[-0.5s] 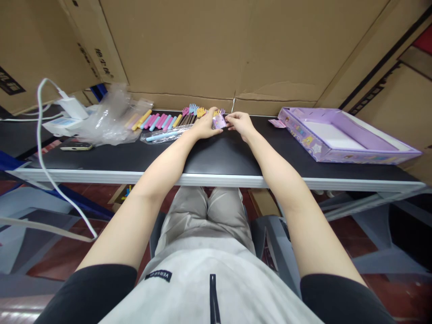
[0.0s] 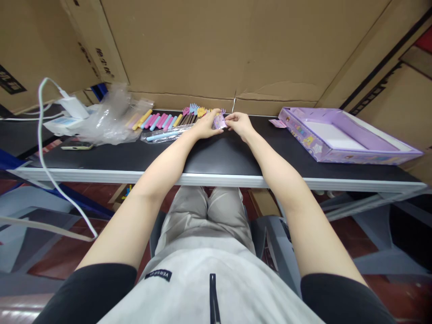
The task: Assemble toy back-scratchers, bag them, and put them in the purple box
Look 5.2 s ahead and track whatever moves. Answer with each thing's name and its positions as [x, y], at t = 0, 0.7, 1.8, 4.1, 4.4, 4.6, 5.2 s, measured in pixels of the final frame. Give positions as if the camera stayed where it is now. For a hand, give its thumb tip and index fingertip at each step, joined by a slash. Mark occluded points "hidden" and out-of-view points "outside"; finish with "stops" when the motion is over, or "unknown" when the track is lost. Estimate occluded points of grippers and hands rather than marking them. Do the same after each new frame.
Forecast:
blue back-scratcher in clear bag with purple label: [180, 132] [180, 133] [215, 124] [192, 115] stops
left hand: [219, 133]/[223, 112] [223, 134]/[223, 111] [208, 130]/[212, 118] unknown
right hand: [225, 125]/[226, 120] [222, 123]/[223, 123] [241, 113]/[243, 112] [210, 135]/[208, 124] [209, 135]/[209, 125] [210, 134]/[210, 125] [214, 134]/[212, 124]

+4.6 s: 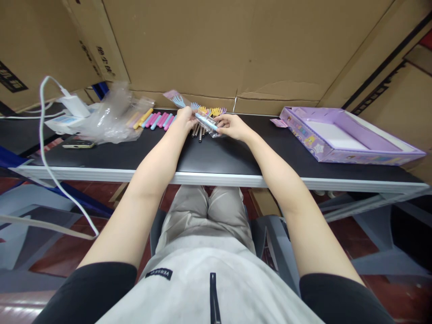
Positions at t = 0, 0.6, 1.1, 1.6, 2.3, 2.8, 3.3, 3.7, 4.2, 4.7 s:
blue back-scratcher in clear bag with purple label: [194, 114] [194, 113] [198, 110] [201, 112] [206, 112] [212, 111] [212, 112] [212, 113] [228, 108] [318, 111]
left hand: [197, 113]/[194, 103] [200, 112]/[197, 105] [204, 115]/[202, 106] [210, 118]/[209, 110] [211, 117]/[213, 113] unknown
right hand: [211, 134]/[210, 124] [215, 134]/[213, 124] [218, 126]/[215, 119] [218, 130]/[214, 117] [223, 126]/[214, 117] [225, 124]/[220, 115] [223, 124]/[219, 116] [223, 124]/[219, 116] [242, 115]/[238, 106] [327, 120]/[331, 110]

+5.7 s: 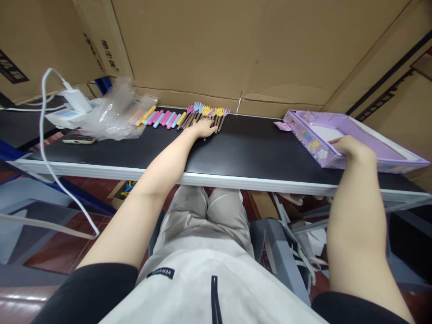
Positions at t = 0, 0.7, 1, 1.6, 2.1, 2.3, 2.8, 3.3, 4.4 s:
left hand: [216, 127]/[213, 124] [217, 127]/[214, 125] [217, 126]/[214, 124] [215, 119]/[211, 120] [210, 120]/[208, 123] [210, 120]/[208, 124] [210, 122]/[209, 125] [212, 125]/[210, 127] [173, 120]/[174, 117]
right hand: [325, 148]/[320, 148] [280, 94]/[275, 92] [247, 130]/[250, 123] [247, 131]/[249, 126] stops

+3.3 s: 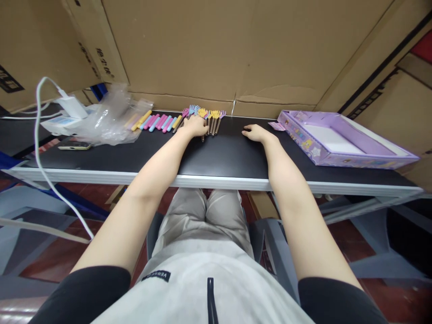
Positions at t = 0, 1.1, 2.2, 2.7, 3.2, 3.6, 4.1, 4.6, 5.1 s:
yellow handle sleeve: [178, 121] [178, 121] [178, 121] [179, 121] [178, 120] [181, 117] [188, 116] stops
left hand: [206, 127]/[205, 129] [168, 123]/[170, 121] [170, 128]/[173, 122] [176, 125]/[176, 124] [183, 123]/[175, 123] [179, 118]/[177, 120] [183, 112]/[181, 114] stops
right hand: [242, 133]/[243, 127] [243, 132]/[243, 127] [242, 132]/[242, 127] [242, 132]/[242, 127] [243, 132]/[243, 127] [237, 130]/[235, 122] [208, 138]/[196, 132] [200, 134]/[195, 138] [200, 133]/[198, 140]

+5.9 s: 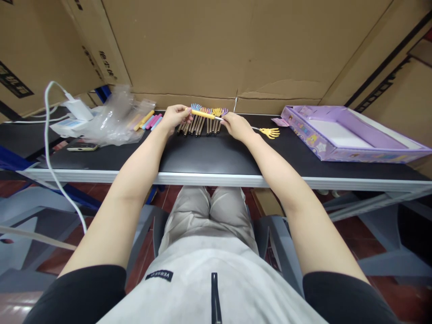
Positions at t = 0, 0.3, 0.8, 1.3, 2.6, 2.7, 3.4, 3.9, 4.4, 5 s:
metal rod with yellow toy hand: [250, 127] [249, 128] [249, 129] [248, 130] [253, 129] [253, 128] [251, 127] [244, 127] [243, 128] [239, 130]
left hand: [193, 110]/[190, 113] [194, 109]/[190, 112] [192, 113]/[191, 115] [192, 114]/[191, 115] [193, 116]/[192, 115] [193, 115]/[193, 115] [192, 113]/[193, 112] [189, 110]/[187, 113] [187, 103]/[185, 111] [194, 94]/[188, 109]

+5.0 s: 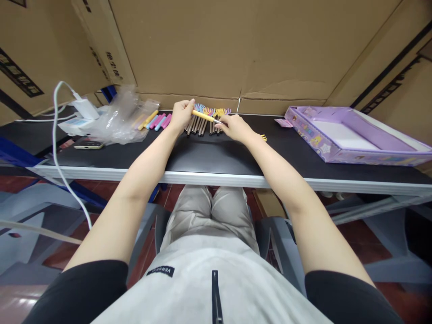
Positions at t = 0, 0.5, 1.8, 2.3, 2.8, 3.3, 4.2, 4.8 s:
yellow handle sleeve: [203, 115] [186, 111] [193, 113] [193, 124] [197, 116] [199, 120] stops
metal rod with yellow toy hand: [242, 130] [229, 117] [231, 120] [227, 119] [233, 101] [237, 106] stops
left hand: [197, 94]/[191, 108] [184, 91]/[180, 107] [185, 95]/[184, 111] [207, 127]/[201, 129] [206, 117]/[204, 118] [207, 119]/[203, 123] stops
right hand: [215, 124]/[217, 127] [226, 118]/[226, 122] [222, 121]/[221, 125] [225, 120]/[222, 122] [235, 99]/[238, 92] [240, 93]/[239, 102] [239, 92]/[240, 104] [237, 90]/[240, 105]

